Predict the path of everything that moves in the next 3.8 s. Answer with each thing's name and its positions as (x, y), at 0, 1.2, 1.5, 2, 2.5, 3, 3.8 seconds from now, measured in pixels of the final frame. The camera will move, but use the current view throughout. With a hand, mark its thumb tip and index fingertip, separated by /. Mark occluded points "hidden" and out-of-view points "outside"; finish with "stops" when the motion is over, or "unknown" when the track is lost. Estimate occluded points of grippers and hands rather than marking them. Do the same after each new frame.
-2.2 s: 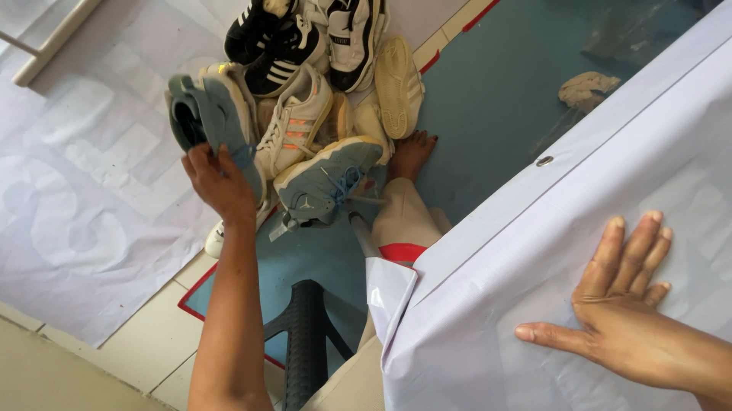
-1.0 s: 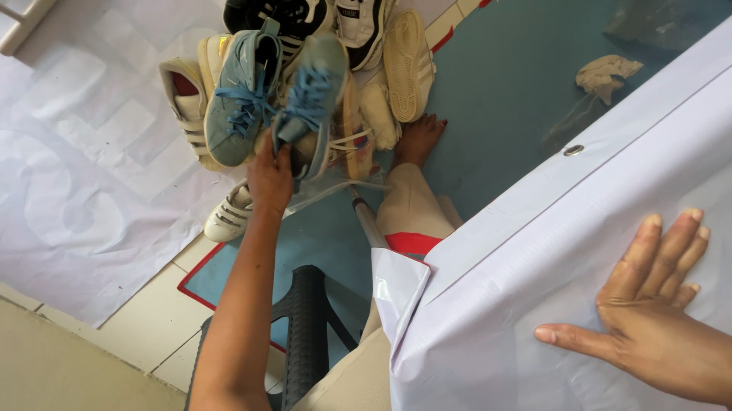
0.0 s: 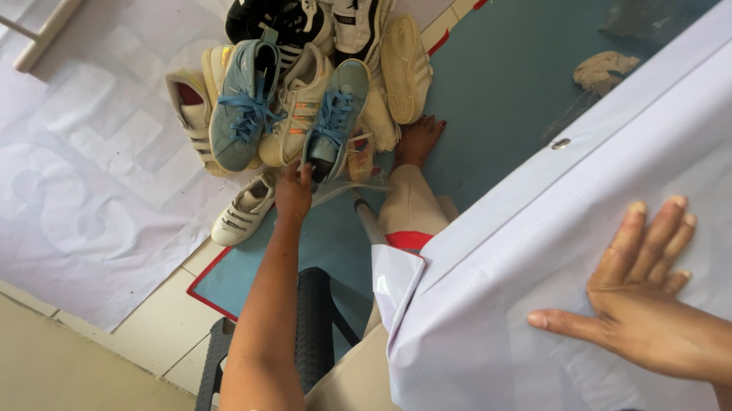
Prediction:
left hand: (307, 166)/(302, 162) outside outside outside outside outside outside
right hand: (530, 315)/(639, 214) outside outside outside outside outside outside

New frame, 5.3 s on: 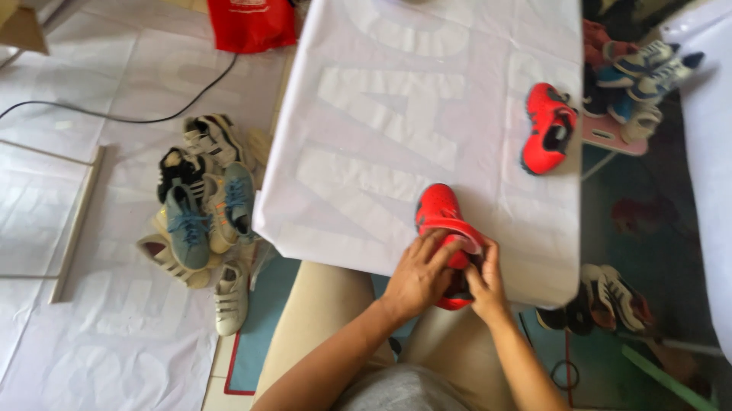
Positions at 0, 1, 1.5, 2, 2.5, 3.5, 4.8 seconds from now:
red shoe with velcro strap: (446, 240) hidden hidden hidden hidden (437, 225) (437, 225)
black sneaker with white stripes: (192, 180) (192, 180) (202, 170) (205, 173) (219, 186) (173, 183) (434, 269)
left hand: (446, 270)/(458, 244) (206, 191)/(200, 186) (219, 181)/(216, 173) (211, 163)/(206, 171) (227, 205)/(223, 198) (204, 199)/(183, 202) (435, 327)/(411, 272)
right hand: (466, 261)/(474, 238) (340, 143)/(340, 113) unknown

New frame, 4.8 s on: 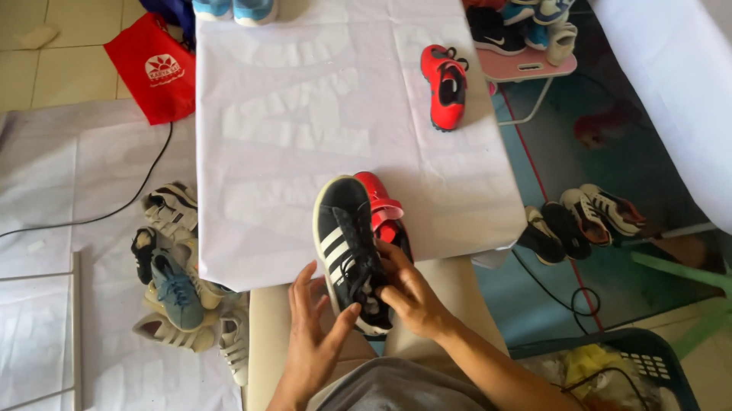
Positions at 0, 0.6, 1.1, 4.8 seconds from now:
black sneaker with white stripes: (352, 253) (353, 263) (355, 261) (372, 235)
left hand: (354, 308)/(322, 265) (345, 296)/(343, 280) (353, 292)/(336, 272) unknown
right hand: (376, 286)/(367, 243) (376, 295)/(385, 273) (375, 293)/(388, 277) (384, 305)/(379, 256)

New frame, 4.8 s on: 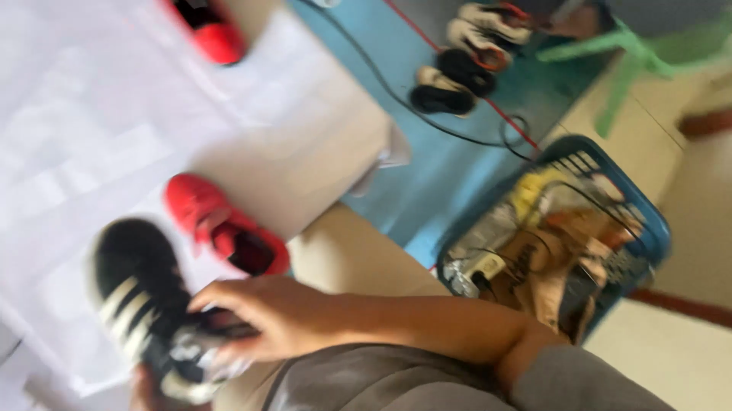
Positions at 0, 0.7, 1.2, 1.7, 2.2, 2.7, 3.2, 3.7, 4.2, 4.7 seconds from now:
black sneaker with white stripes: (149, 308) (188, 332) (184, 343) (184, 337) (160, 325) (191, 329) (184, 326) (179, 332) (178, 341) (145, 345)
right hand: (221, 365)/(194, 308) (218, 302)/(205, 297) (226, 323)/(222, 327) (224, 339)/(245, 342) (315, 220)/(279, 231) (224, 305)/(221, 303) (232, 292)/(237, 294) (226, 300)/(226, 298) (231, 343)/(239, 335) (377, 148)/(365, 131)

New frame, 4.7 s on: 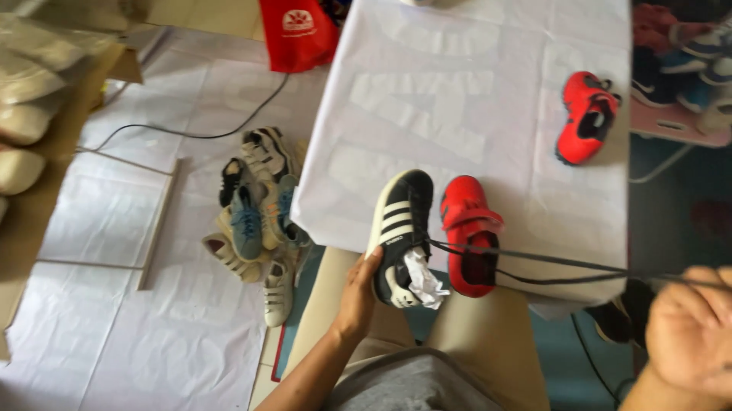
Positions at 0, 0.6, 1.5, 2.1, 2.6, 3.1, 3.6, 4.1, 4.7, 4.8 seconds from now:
black sneaker with white stripes: (401, 236) (446, 255) (435, 252) (440, 254) (443, 245) (409, 237) (450, 265) stops
left hand: (379, 250)/(393, 242) (424, 274)/(435, 261) (409, 264)/(428, 267) (414, 272)/(426, 266) (417, 271)/(410, 243) (390, 257)/(395, 244) (428, 278)/(432, 253) (433, 282)/(437, 254) stops
right hand: outside (479, 277)/(479, 277) (587, 261)/(594, 243) (477, 278)/(478, 272) (495, 302)/(510, 312) (672, 291)/(640, 260) (495, 291)/(480, 281) (481, 299)/(482, 275) (484, 284)/(485, 276) (485, 283)/(488, 277)

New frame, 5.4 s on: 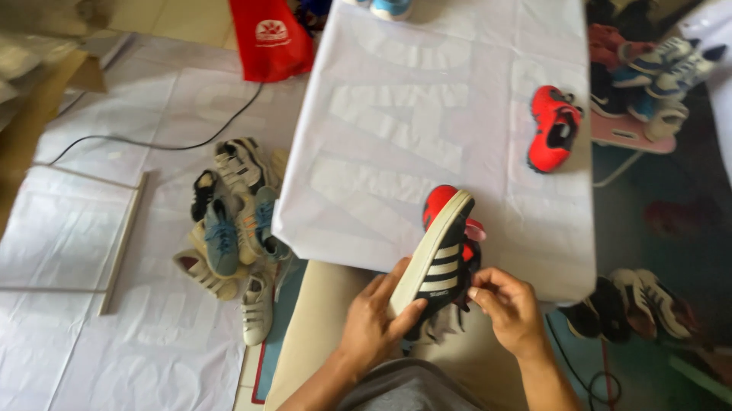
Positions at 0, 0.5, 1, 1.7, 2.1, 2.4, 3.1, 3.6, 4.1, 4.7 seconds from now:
black sneaker with white stripes: (435, 265) (440, 277) (451, 276) (435, 283) (447, 290) (409, 276) (422, 273) (414, 272) (390, 263) (443, 275)
left hand: (420, 303)/(409, 259) (419, 300)/(416, 267) (425, 306)/(423, 264) (403, 305)/(403, 274) (409, 313)/(406, 279) (382, 297)/(382, 271) (371, 295)/(364, 292) (391, 296)/(379, 313) (357, 294)/(359, 282) (422, 304)/(420, 273)
right hand: (476, 293)/(475, 297) (466, 310)/(473, 306) (492, 304)/(492, 308) (494, 311)/(491, 310) (497, 302)/(492, 301) (504, 308)/(495, 301) (474, 308)/(468, 308) (517, 288)/(499, 303) (503, 306)/(492, 315) (460, 322)/(473, 337)

